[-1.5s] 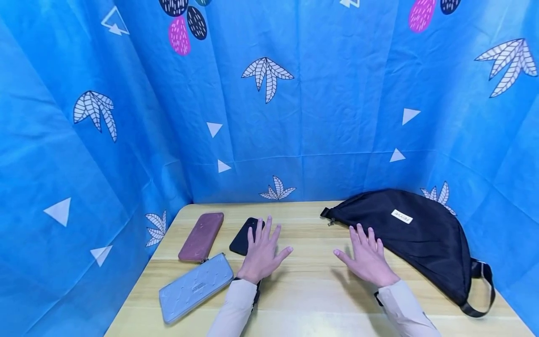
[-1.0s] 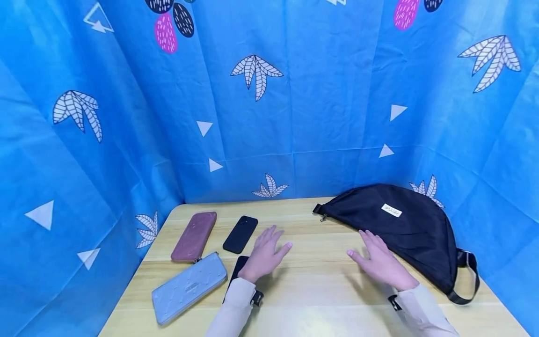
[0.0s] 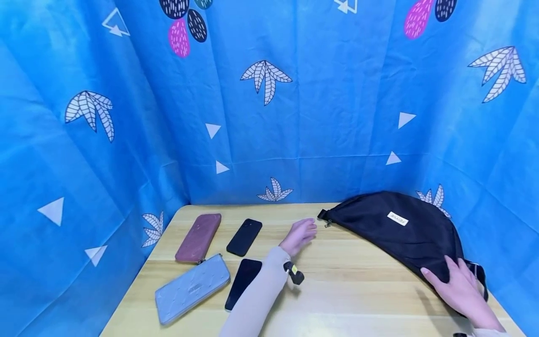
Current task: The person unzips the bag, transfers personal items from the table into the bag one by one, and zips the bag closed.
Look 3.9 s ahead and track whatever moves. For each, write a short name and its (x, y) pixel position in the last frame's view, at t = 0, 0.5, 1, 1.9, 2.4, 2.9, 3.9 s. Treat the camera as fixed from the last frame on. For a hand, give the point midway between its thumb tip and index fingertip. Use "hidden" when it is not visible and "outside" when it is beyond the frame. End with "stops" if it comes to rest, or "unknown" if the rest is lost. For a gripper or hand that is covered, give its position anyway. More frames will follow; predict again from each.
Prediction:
left hand: (311, 222) (317, 213) (314, 208) (315, 210) (318, 206) (323, 204) (314, 212)
right hand: (435, 262) (447, 269) (450, 272) unknown

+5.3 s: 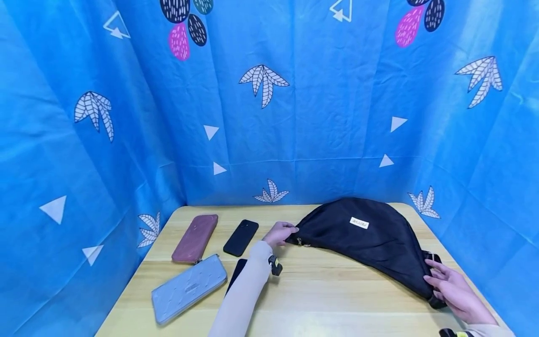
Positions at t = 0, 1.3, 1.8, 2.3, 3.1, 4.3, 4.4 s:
black crescent bag with white label: (362, 237) (332, 234) stops
left hand: (294, 230) (270, 256) (267, 258) (266, 256) (270, 248) stops
right hand: (423, 268) (393, 246) (350, 217) (304, 227) (285, 254) (277, 259) (277, 259)

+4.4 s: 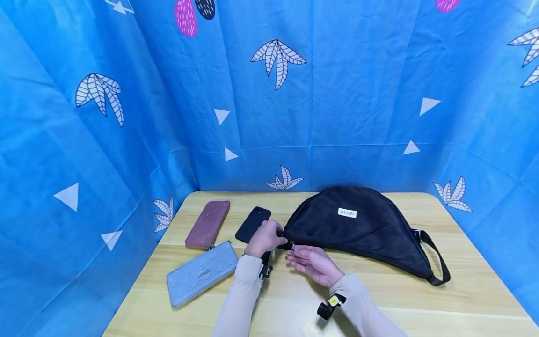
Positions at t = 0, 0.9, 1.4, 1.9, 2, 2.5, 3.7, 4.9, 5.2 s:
right hand: (290, 251) (290, 252) (291, 251) (293, 251) (293, 251) (295, 250) (297, 250) stops

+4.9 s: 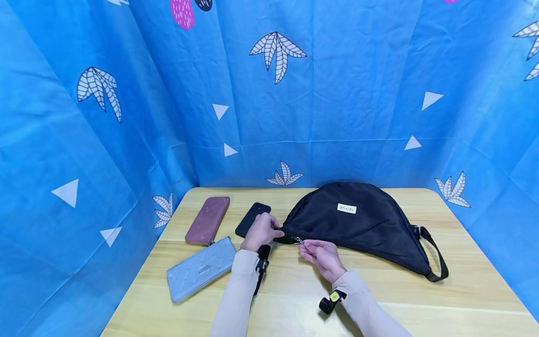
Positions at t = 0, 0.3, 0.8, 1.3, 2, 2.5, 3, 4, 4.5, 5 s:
right hand: (300, 245) (301, 245) (302, 245) (303, 245) (305, 245) (308, 245) (309, 245) (312, 245) stops

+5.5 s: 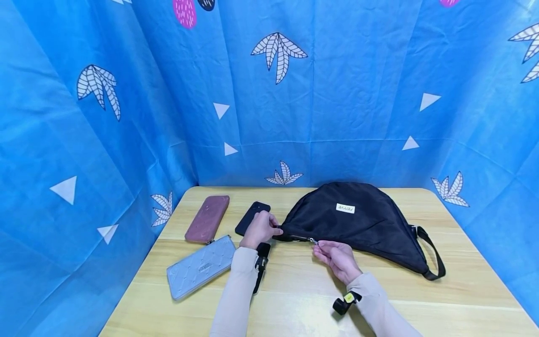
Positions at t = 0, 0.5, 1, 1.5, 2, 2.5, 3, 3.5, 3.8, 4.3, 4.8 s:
right hand: (315, 245) (316, 246) (317, 246) (319, 247) (322, 246) (325, 246) (326, 246) (329, 246) (331, 247) stops

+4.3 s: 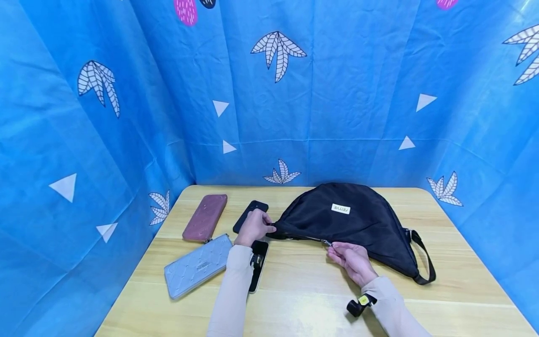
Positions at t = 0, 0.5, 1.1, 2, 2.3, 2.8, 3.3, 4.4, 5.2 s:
right hand: (329, 247) (331, 247) (334, 248) (337, 249) (337, 250) (341, 251) (345, 251) (354, 253) (359, 254)

